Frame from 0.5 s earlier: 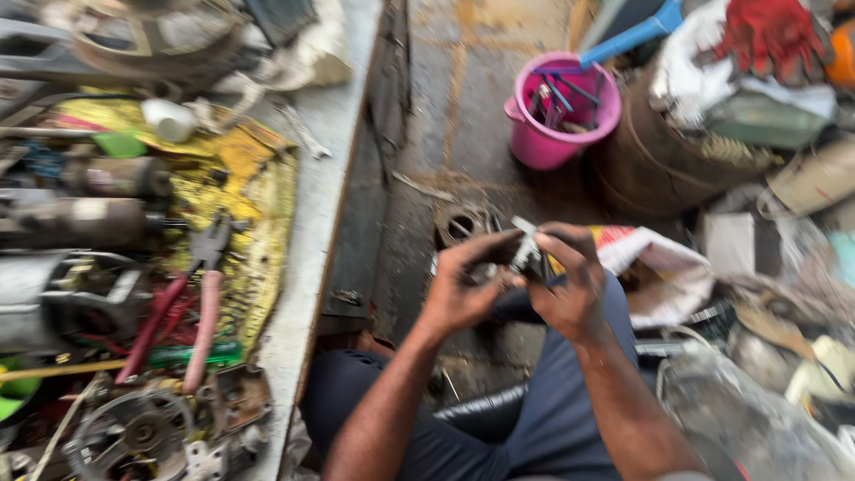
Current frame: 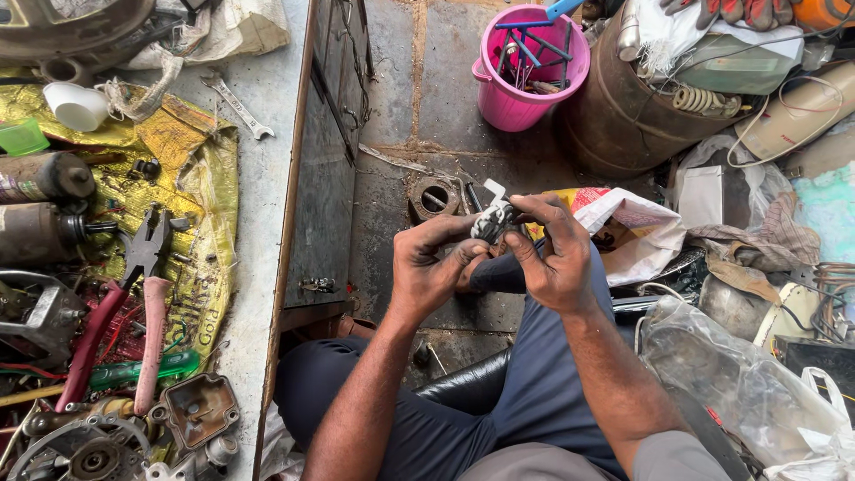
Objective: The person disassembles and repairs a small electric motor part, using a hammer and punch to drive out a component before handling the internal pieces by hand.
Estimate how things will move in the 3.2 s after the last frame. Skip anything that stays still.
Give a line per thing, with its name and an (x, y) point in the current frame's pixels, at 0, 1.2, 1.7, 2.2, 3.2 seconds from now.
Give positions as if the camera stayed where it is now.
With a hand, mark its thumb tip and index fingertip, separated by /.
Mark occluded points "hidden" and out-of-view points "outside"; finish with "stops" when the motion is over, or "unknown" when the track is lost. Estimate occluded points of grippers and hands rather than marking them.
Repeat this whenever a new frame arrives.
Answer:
small grey metal motor part: (493, 218) (490, 223) (517, 245) (602, 331) (422, 204)
left hand: (486, 246)/(482, 218) (478, 252)/(484, 233) (514, 282)/(503, 247) (608, 373)/(578, 270) (427, 217)/(420, 188)
right hand: (505, 233)/(515, 200) (510, 234)/(508, 207) (531, 269)/(555, 229) (605, 327)/(661, 305) (509, 159)/(510, 146)

